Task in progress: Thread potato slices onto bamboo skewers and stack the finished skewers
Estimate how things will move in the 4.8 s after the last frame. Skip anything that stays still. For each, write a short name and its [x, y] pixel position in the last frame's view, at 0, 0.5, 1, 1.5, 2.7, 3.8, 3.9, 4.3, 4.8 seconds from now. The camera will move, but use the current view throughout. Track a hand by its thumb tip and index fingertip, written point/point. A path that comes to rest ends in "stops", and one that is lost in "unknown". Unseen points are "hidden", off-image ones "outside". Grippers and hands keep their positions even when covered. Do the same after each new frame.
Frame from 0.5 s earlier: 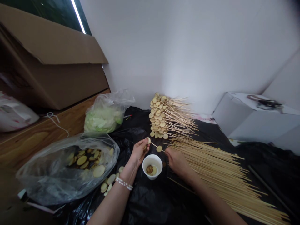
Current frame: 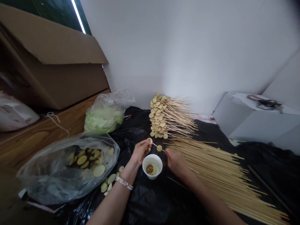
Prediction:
pale round potato slice: [150, 141] [152, 143] [151, 143] [155, 143] stops

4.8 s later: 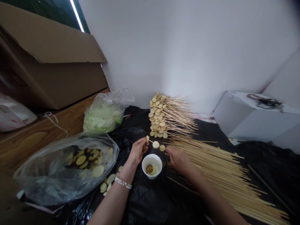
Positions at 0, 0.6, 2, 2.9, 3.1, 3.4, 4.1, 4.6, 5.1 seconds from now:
pale round potato slice: [156, 144] [157, 145] [155, 145] [160, 138] stops
small potato slice: [148, 138] [149, 139] [150, 140] [154, 134] stops
left hand: [148, 137]/[148, 139] [150, 139]/[150, 140] [151, 139]/[151, 138] [153, 141]/[154, 138] [154, 142]/[155, 140] [154, 141]/[155, 140] [152, 139]/[153, 139] stops

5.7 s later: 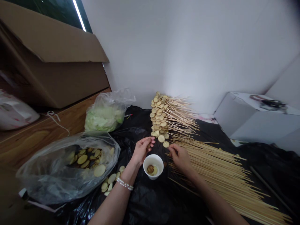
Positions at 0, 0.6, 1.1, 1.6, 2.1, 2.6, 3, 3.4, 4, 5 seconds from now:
bamboo skewer with potato slices: [166, 144] [162, 148] [171, 131] [173, 104] hidden hidden hidden hidden hidden hidden
pale round potato slice: [161, 139] [156, 144] [166, 125] [167, 98] hidden hidden hidden hidden hidden hidden
small potato slice: [156, 134] [149, 139] [160, 119] hidden hidden hidden hidden hidden hidden hidden
left hand: [152, 138]/[154, 138] [156, 142]/[156, 142] [153, 139]/[153, 139] [153, 139]/[153, 139] [153, 143]/[153, 136] [153, 151]/[160, 141] [156, 151]/[162, 148] [156, 152]/[162, 148] [156, 151]/[159, 152] [148, 147]/[150, 133]
right hand: [169, 148]/[168, 152] [166, 150]/[165, 154] [178, 140]/[177, 140] [179, 108]/[177, 109] [168, 118]/[166, 117] [155, 145]/[155, 143] [157, 144]/[156, 144] [157, 145]/[156, 145] [158, 144]/[156, 146] [179, 139]/[178, 142]

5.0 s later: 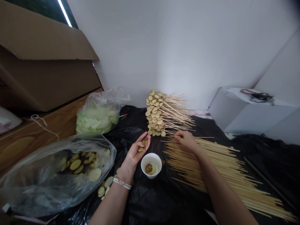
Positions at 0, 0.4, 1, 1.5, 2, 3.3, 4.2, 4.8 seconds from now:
left hand: [145, 147]/[146, 132] [148, 141]/[148, 133] stops
right hand: [176, 136]/[175, 139] [180, 139]/[178, 142] [180, 139]/[178, 142] [173, 137]/[171, 138] [178, 136]/[179, 139] [195, 139]/[193, 141] [195, 141]/[192, 142] [195, 139]/[191, 140]

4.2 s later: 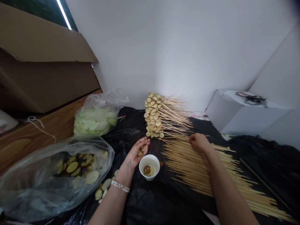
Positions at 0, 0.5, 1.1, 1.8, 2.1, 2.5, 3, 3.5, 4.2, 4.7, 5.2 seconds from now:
bamboo skewer: [184, 137] [183, 137] [182, 135] [180, 135] [179, 136] [166, 144] [165, 144] [165, 145] [165, 145] [164, 145] [163, 148]
right hand: [193, 142]/[190, 144] [192, 141]/[189, 141] [190, 141]/[188, 143] [189, 140]/[188, 142] [171, 140]/[169, 142] [162, 143]/[159, 143] [162, 143]/[160, 144] [162, 144]/[160, 146] [161, 143]/[160, 147] [161, 145]/[158, 146] [160, 146]/[159, 150]

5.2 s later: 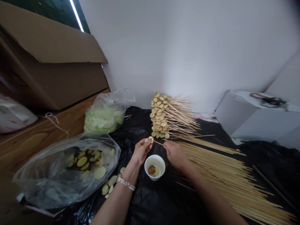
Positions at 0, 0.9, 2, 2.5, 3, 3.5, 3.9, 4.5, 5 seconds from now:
round potato slice: [150, 140] [153, 142] [150, 140] [151, 141] [158, 145] [156, 144] [157, 143] [158, 139] [156, 141]
left hand: [152, 140]/[149, 141] [155, 142]/[151, 143] [152, 139]/[151, 140] [154, 140]/[152, 141] [160, 145]/[158, 147] [159, 145]/[158, 147] [159, 144]/[158, 146] [145, 135]/[154, 137] [147, 136]/[159, 138]
right hand: [165, 146]/[164, 150] [165, 148]/[164, 152] [165, 148]/[164, 152] [165, 148]/[163, 151] [164, 147]/[162, 152] [164, 148]/[163, 153] [163, 147]/[162, 152] [159, 149]/[158, 148] [159, 150]/[157, 146]

